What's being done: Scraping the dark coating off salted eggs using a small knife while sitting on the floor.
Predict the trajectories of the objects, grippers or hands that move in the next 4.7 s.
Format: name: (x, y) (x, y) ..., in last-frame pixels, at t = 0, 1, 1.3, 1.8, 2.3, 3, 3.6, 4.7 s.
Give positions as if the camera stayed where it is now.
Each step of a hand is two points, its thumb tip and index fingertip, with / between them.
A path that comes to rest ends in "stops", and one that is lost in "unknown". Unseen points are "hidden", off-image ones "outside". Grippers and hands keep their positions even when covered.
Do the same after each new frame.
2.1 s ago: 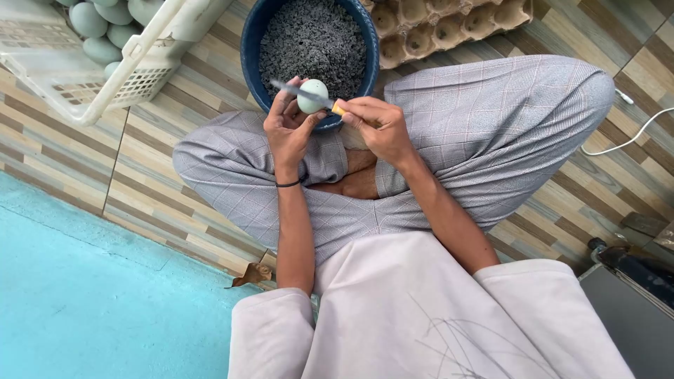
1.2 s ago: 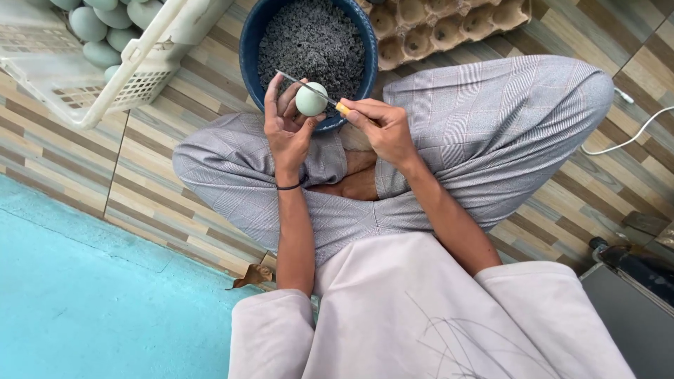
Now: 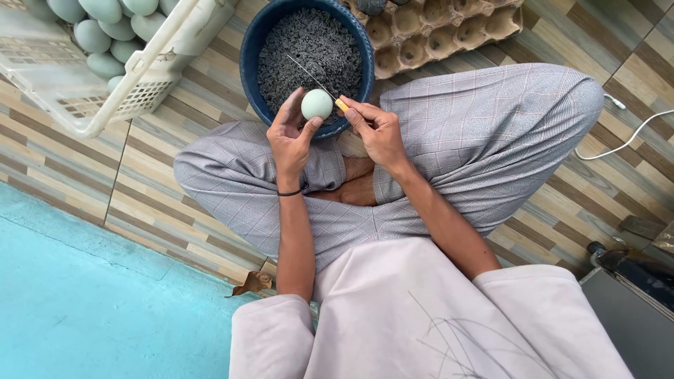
pale blue-green egg: (317, 104) (308, 104) (307, 105) (305, 105) (299, 102) (296, 107) (299, 118) (324, 107)
small knife with yellow handle: (333, 97) (337, 91) (350, 85) (380, 65) (398, 59) (369, 42) (423, 54) (370, 84)
left hand: (321, 116)/(297, 88) (319, 117)/(293, 92) (318, 117)/(292, 92) (316, 118)/(289, 92) (310, 115)/(285, 90) (306, 119)/(282, 98) (305, 125)/(280, 97) (333, 120)/(311, 95)
right hand: (347, 113)/(342, 98) (350, 107)/(346, 93) (362, 99)/(357, 84) (397, 69)/(388, 70) (399, 73)/(391, 90) (378, 40)/(386, 48) (434, 62)/(420, 71) (383, 98)/(372, 98)

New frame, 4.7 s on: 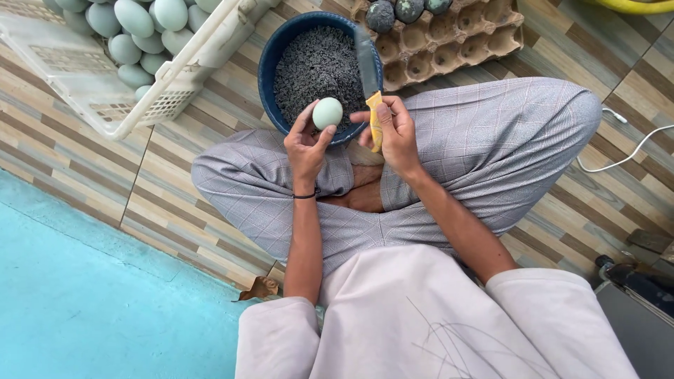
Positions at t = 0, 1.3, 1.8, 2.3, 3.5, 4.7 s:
small knife with yellow handle: (372, 91) (338, 118) (348, 101) (339, 120) (338, 117) (343, 109)
left hand: (336, 126)/(316, 102) (315, 123)/(308, 102) (324, 123)/(308, 99) (326, 124)/(305, 100) (330, 125)/(306, 102) (331, 127)/(305, 102)
right hand: (385, 104)/(374, 104) (351, 129)/(342, 113) (356, 118)/(352, 99) (350, 131)/(342, 115) (348, 133)/(344, 114) (353, 123)/(347, 107)

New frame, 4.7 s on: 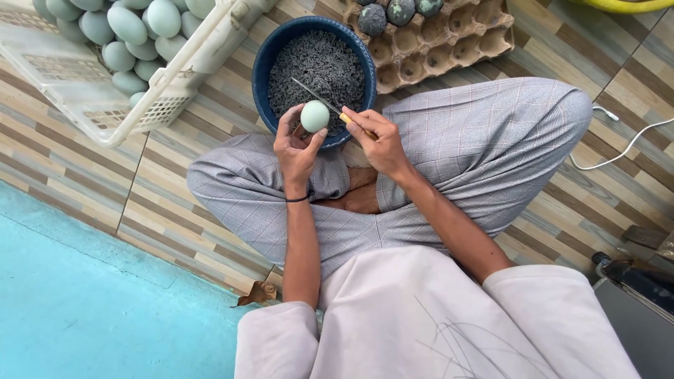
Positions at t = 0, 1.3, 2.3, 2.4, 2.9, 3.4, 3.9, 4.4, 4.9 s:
small knife with yellow handle: (338, 112) (336, 116) (335, 111) (336, 111) (331, 125) (330, 124) (335, 120) (352, 111) (448, 278)
left hand: (327, 129)/(301, 105) (325, 127)/(303, 104) (328, 129)/(310, 104) (327, 130)/(310, 103) (321, 129)/(302, 104) (325, 131)/(304, 105) (328, 133)/(304, 106) (326, 137)/(301, 111) (328, 143)/(302, 114)
right hand: (348, 125)/(342, 109) (347, 128)/(340, 113) (345, 125)/(340, 109) (345, 125)/(342, 109) (344, 135)/(336, 123) (342, 135)/(337, 122) (348, 132)/(341, 120) (365, 126)/(364, 119) (458, 245)/(449, 221)

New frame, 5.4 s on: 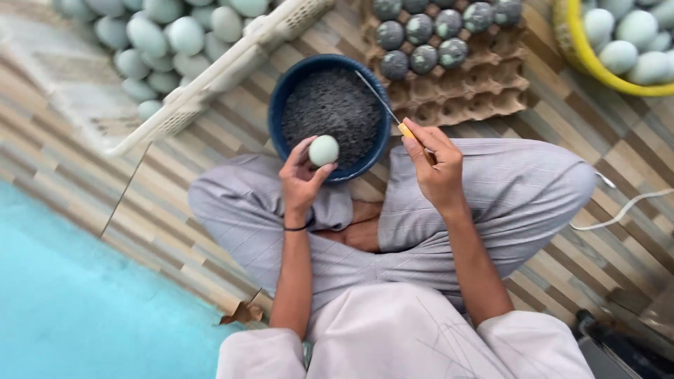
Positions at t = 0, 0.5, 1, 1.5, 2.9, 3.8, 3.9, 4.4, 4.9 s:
pale blue-green egg: (323, 151) (333, 149) (332, 146) (333, 150) (317, 144) (323, 143) (316, 144) (315, 145) (317, 168)
small knife with yellow handle: (398, 121) (366, 151) (348, 162) (359, 151) (360, 141) (367, 149) (366, 155) (367, 168) (367, 168)
left hand: (333, 165)/(313, 135) (345, 164)/(326, 136) (346, 164)/(324, 135) (345, 164)/(324, 136) (330, 156)/(307, 132) (332, 157)/(318, 132) (332, 156)/(306, 132) (329, 160)/(302, 135) (327, 184)/(307, 157)
right hand: (407, 139)/(404, 120) (374, 161)/(369, 147) (357, 170)/(354, 158) (365, 161)/(361, 151) (358, 154)/(360, 137) (365, 156)/(370, 138) (368, 149)/(375, 134) (401, 121)/(389, 109) outside

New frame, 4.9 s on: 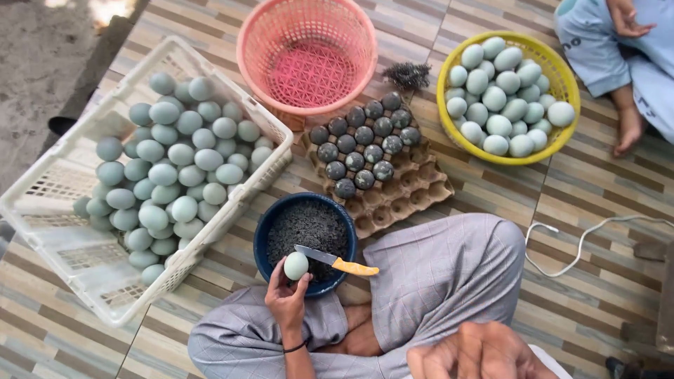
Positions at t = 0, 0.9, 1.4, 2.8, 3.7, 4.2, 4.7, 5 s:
pale blue-green egg: (296, 265) (289, 254) (289, 256) (287, 246) (296, 237) (303, 239) stops
small knife with yellow handle: (335, 261) (335, 261) (335, 261) (324, 230) (314, 233) (316, 233) (314, 242) (315, 242)
left hand: (308, 277)/(287, 258) (298, 264)/(282, 247) (298, 265)/(282, 249) (303, 253)/(276, 239) (311, 246)/(287, 229) (317, 247)/(293, 231) stops
right hand: outside (355, 248)/(354, 239) (353, 253)/(351, 236) (346, 247)/(350, 245) (332, 245)/(322, 232) (333, 243)/(323, 233) (332, 251)/(321, 240) (334, 254)/(322, 241)

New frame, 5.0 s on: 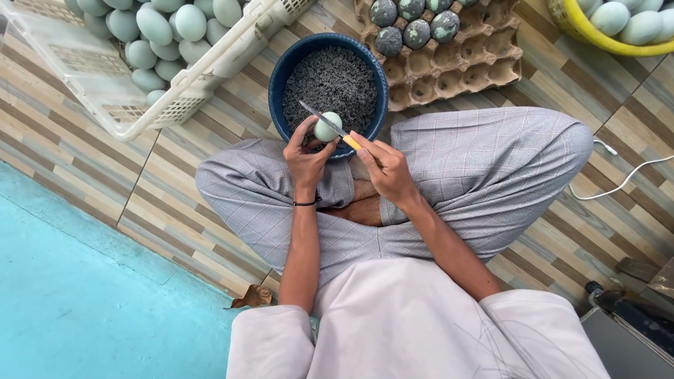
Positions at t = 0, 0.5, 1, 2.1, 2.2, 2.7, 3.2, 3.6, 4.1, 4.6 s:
small knife with yellow handle: (343, 135) (348, 129) (349, 125) (345, 133) (357, 121) (344, 135) (353, 127) (346, 136) (351, 126) (347, 134)
right hand: (360, 152)/(349, 134) (365, 144)/(354, 127) (364, 143)/(355, 125) (363, 145)/(352, 131) (372, 139)/(363, 121) (360, 150)/(351, 135) (371, 140)/(358, 126) (363, 152)/(352, 136) (368, 143)/(358, 127) (366, 147)/(354, 133)

